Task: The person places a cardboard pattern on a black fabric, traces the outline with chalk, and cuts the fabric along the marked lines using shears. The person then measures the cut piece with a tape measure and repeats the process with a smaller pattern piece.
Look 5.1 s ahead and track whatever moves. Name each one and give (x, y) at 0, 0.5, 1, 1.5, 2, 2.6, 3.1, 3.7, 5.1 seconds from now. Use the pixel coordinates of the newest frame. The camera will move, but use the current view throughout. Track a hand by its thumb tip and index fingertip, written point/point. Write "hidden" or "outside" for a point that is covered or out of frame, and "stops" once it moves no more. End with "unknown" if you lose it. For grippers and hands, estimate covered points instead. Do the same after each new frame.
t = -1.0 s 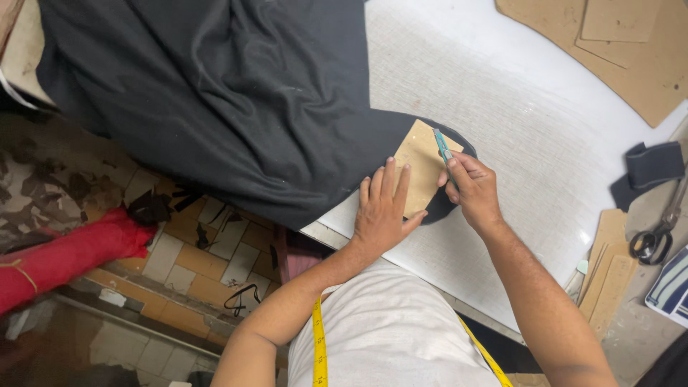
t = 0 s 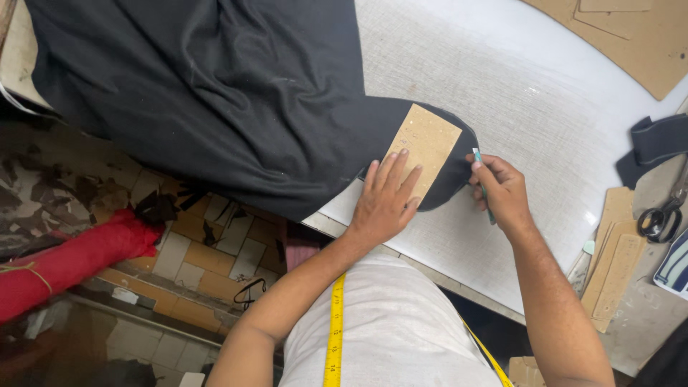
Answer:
small rectangular cardboard pattern: (424, 153) (423, 154) (418, 153) (419, 133) (413, 144) (430, 147) (443, 145) (441, 150) (429, 154)
teal utility knife: (483, 183) (469, 172) (446, 146) (411, 124) hidden hidden hidden hidden hidden
left hand: (412, 198)/(411, 165) (378, 190)/(385, 182) (413, 222)/(416, 196) (422, 225)/(411, 183) (423, 213)/(413, 184) (412, 156)/(422, 122) (402, 164)/(437, 125) (415, 159)/(449, 129) (418, 188)/(454, 131)
right hand: (474, 164)/(469, 160) (453, 159)/(453, 168) (442, 153)/(436, 141) (394, 179)/(372, 171) (440, 78)/(422, 73) (451, 127)/(441, 113) (427, 195)/(426, 183) (456, 208)/(449, 199) (427, 201)/(435, 190)

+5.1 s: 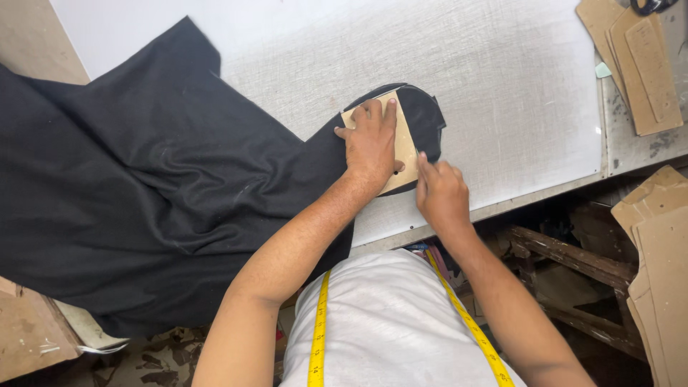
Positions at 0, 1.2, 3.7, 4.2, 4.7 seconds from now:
small rectangular cardboard pattern: (385, 142) (404, 109) (457, 122) stops
teal utility knife: hidden (620, 144) (660, 130) (376, 218) (356, 198)
small rectangular black fabric piece: hidden (398, 161) (374, 137) (378, 144) (379, 146)
left hand: (404, 169)/(390, 100) (385, 79)/(378, 77) (381, 111)/(377, 102) (381, 143)/(385, 106) (380, 135)/(375, 122)
right hand: (421, 174)/(420, 159) (621, 137)/(627, 119) (654, 104)/(671, 86) (370, 214)/(368, 193) (350, 202)/(352, 183)

